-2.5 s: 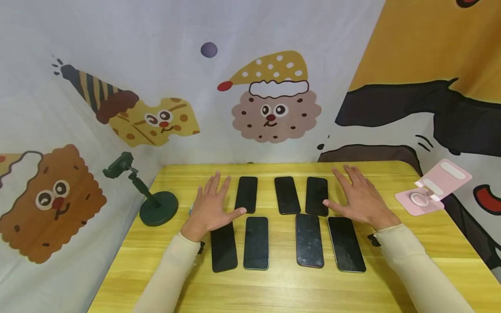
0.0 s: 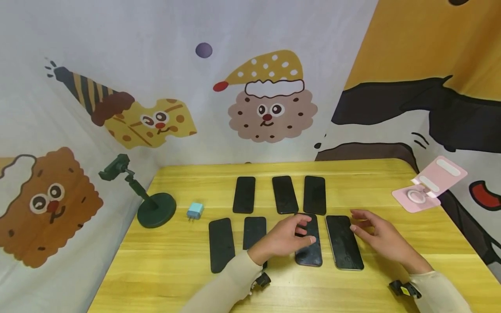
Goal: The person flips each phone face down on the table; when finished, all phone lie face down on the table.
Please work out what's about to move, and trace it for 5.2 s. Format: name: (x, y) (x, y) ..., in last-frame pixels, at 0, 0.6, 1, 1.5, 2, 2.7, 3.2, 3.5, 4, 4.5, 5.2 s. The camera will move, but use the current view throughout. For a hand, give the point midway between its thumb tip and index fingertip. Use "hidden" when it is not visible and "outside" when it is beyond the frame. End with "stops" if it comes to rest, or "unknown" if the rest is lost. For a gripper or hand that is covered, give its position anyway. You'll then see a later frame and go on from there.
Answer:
white smartphone: (344, 243) (344, 243) (345, 243) (346, 243) (345, 241) (345, 241) (351, 241) (354, 239) (354, 236) (350, 235) (352, 240)
left hand: (316, 231) (333, 237) (336, 234) (337, 232) (334, 228) (343, 229) (345, 233) (344, 236) (340, 229) (338, 227) (348, 234)
right hand: (353, 219) (353, 228) (354, 230) (353, 229) (347, 230) (340, 230) (346, 229) (354, 227) (359, 222) (359, 225) (360, 231)

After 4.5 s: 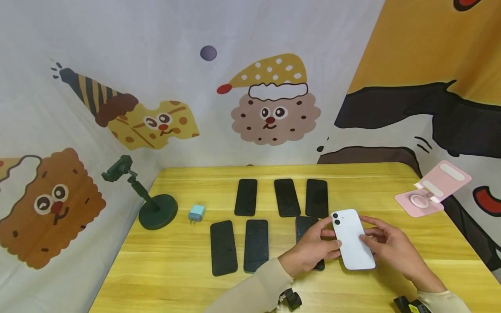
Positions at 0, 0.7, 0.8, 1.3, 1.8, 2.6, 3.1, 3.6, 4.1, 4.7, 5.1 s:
left hand: (341, 231) (350, 238) (350, 238) (346, 236) (330, 234) (303, 233) (300, 230) (299, 229) (305, 233) (316, 235) (312, 232)
right hand: (362, 229) (363, 235) (363, 236) (363, 237) (350, 230) (324, 231) (319, 234) (314, 234) (309, 230) (316, 228) (326, 230)

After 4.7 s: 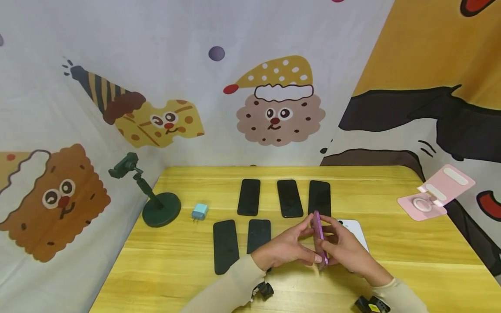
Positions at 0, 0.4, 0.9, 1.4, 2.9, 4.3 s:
left hand: (320, 236) (315, 233) (307, 233) (305, 232) (305, 238) (261, 236)
right hand: (319, 228) (329, 231) (329, 229) (325, 228) (322, 238) (274, 230)

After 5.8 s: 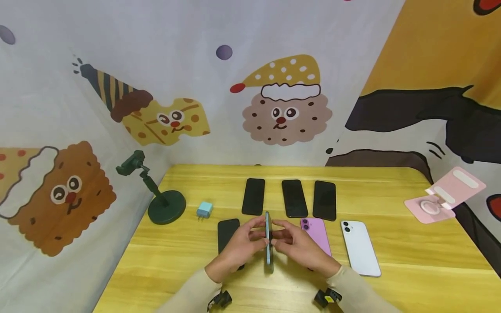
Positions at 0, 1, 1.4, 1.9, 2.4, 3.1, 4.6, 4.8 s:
left hand: (270, 228) (273, 232) (265, 227) (265, 228) (268, 231) (269, 231) (241, 236) (231, 237)
right hand: (273, 231) (283, 229) (284, 229) (285, 229) (284, 231) (284, 234) (259, 228) (250, 228)

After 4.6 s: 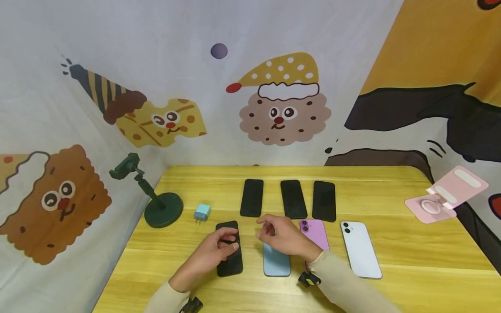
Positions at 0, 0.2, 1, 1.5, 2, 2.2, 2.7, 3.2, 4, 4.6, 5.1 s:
left hand: (239, 239) (229, 240) (217, 236) (214, 233) (222, 232) (223, 232) (232, 230) (239, 233) (231, 230) (230, 235) (228, 236)
right hand: (257, 230) (249, 231) (238, 234) (238, 235) (236, 236) (235, 236) (235, 231) (241, 225) (243, 229) (242, 233) (241, 233)

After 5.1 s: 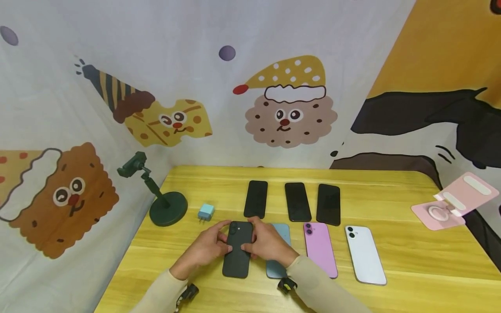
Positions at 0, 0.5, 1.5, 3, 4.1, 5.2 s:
left hand: (232, 236) (232, 236) (240, 223) (252, 192) stops
right hand: (245, 234) (246, 232) (249, 222) (263, 191) (258, 189) (265, 183)

